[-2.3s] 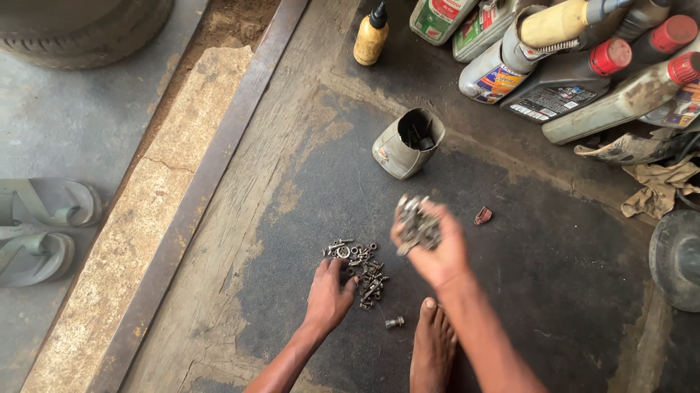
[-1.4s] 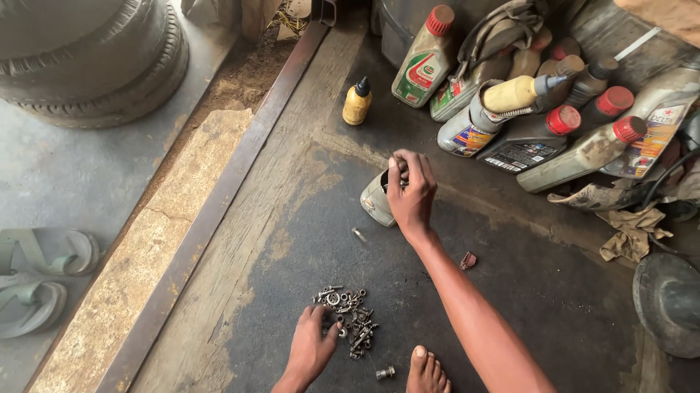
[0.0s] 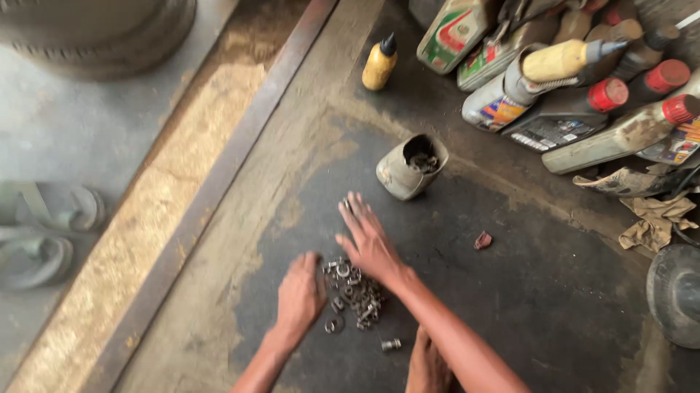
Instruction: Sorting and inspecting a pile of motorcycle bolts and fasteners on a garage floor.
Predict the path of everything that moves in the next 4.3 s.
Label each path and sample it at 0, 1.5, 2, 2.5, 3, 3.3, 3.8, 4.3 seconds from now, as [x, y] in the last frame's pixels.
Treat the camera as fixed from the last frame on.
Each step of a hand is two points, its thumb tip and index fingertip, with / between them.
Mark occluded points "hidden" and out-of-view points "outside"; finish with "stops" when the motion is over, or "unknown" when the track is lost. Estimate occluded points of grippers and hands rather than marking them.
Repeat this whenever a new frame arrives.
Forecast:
handful of bolts and washers: [348, 282] [346, 296] [345, 289] [363, 283] [375, 286] [373, 285] [431, 222] [428, 158]
large flat washer: hidden hidden hidden hidden [388, 280] [395, 265] stops
left hand: [321, 277]/[317, 267] [333, 313]/[337, 279] [342, 299]/[338, 278] [366, 292]/[355, 274] [340, 277]/[345, 269] [334, 279]/[336, 276] stops
right hand: [338, 235]/[345, 201] [343, 312]/[345, 279] [350, 294]/[350, 272] [374, 280]/[359, 272] [383, 273]/[375, 272] [382, 270]/[374, 268] [441, 204]/[432, 200] [422, 150]/[422, 141]

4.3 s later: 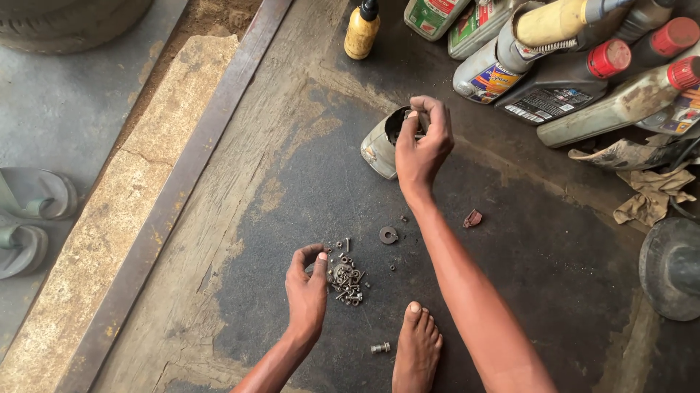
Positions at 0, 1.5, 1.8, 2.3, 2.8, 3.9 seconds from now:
handful of small screws and nuts: [347, 281] [347, 281] [340, 282] [340, 268] [337, 274] [392, 258]
left hand: [323, 256]/[323, 250] [312, 293]/[327, 244] [328, 289]/[331, 251] [327, 280]/[326, 267] [329, 279]/[325, 266] [331, 269]/[324, 266]
right hand: [414, 115]/[415, 105] [349, 329]/[359, 271] [328, 300]/[339, 249] [332, 285]/[335, 261] [333, 280]/[339, 267] [394, 241]/[387, 243]

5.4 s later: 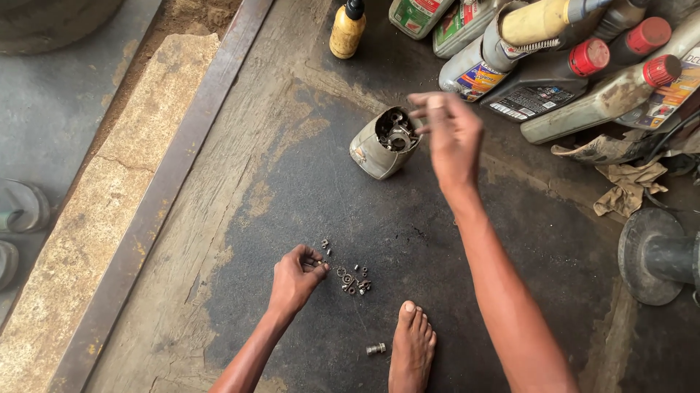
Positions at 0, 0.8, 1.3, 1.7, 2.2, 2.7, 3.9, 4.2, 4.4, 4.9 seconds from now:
cut-off grey plastic bottle: [386, 143] [403, 184] [417, 229] [425, 233] [431, 245] [416, 231] stops
bunch of small nuts and washers: [353, 281] [353, 281] [353, 281] [353, 281] [353, 281] [353, 281] [357, 288] [360, 290] [365, 290] [384, 289]
left hand: [325, 268]/[318, 262] [327, 271]/[321, 266] [330, 270]/[323, 264] [327, 271]/[321, 267] [323, 266]/[317, 260] [312, 284]/[313, 273] [334, 299]/[335, 295] [337, 307]/[338, 301] stops
right hand: [426, 102]/[410, 105] [388, 194]/[436, 160] [405, 241]/[454, 214] [413, 245]/[459, 217] [419, 259]/[464, 232] [358, 313]/[378, 275] [355, 309]/[356, 285] [358, 307]/[362, 292] [364, 306]/[368, 294] [375, 296]/[376, 285]

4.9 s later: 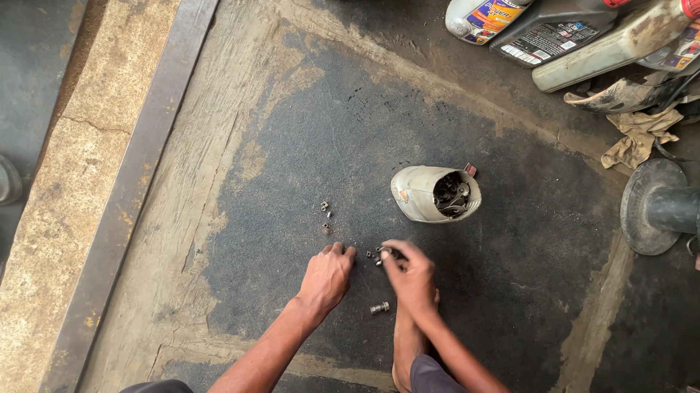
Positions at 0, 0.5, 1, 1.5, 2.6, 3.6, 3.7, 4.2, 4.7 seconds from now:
left hand: [339, 268]/[346, 256] [366, 280]/[363, 282] [383, 279]/[382, 272] [329, 217]/[336, 215] [317, 227]/[312, 208] [315, 237]/[312, 227] [313, 237]/[311, 225] [336, 234]/[339, 239] [338, 243]/[344, 250]
right hand: [383, 255]/[384, 245] [411, 252]/[398, 252] [390, 250]/[376, 251] [492, 209]/[473, 208] [364, 273]/[369, 255] [377, 266]/[376, 257] [379, 264]/[379, 257] [402, 249]/[390, 249] [374, 264]/[374, 254]

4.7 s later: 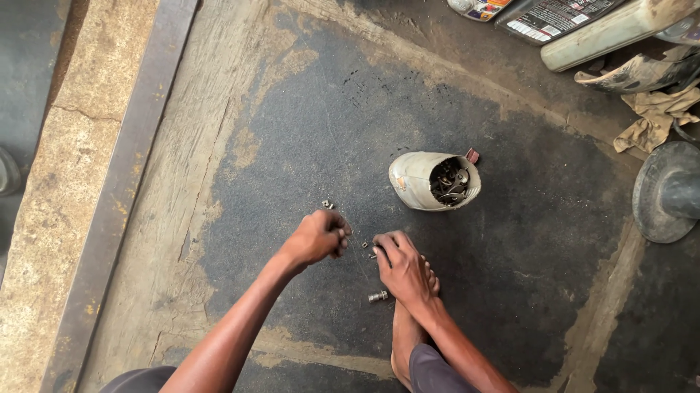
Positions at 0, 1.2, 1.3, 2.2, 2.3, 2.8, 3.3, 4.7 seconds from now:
few small nuts and screws: [371, 252] [371, 252] [371, 252] [377, 257] [377, 258] [422, 261] [397, 246] hidden
left hand: [340, 229]/[346, 236] [363, 228]/[352, 234] [359, 215]/[349, 230] [354, 207]/[344, 223] [351, 207]/[345, 220] [351, 224]/[357, 222] [382, 245]/[383, 239] [338, 189]/[338, 201]
right hand: [376, 251]/[377, 241] [392, 250]/[386, 253] [385, 253]/[385, 253] [381, 260]/[374, 251] [381, 257]/[376, 249] [428, 259]/[422, 251] [408, 243]/[396, 240] [469, 169]/[465, 161]

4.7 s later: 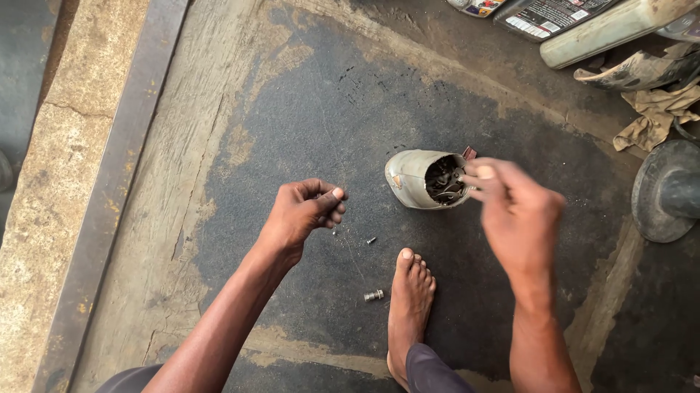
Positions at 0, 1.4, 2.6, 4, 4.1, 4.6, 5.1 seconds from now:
few tiny metal nuts: hidden [325, 208] [362, 210] [392, 231] hidden hidden hidden
left hand: [342, 191]/[341, 202] [312, 177]/[321, 184] [327, 195]/[332, 198] [349, 193]/[361, 186] [364, 195]/[371, 186] [465, 199]/[470, 194] [458, 254]/[450, 229]
right hand: [474, 172]/[470, 164] [326, 207]/[325, 195] [357, 203]/[356, 203] [400, 229]/[383, 214] [401, 243]/[388, 226] [440, 287]/[422, 278] [444, 294]/[434, 273]

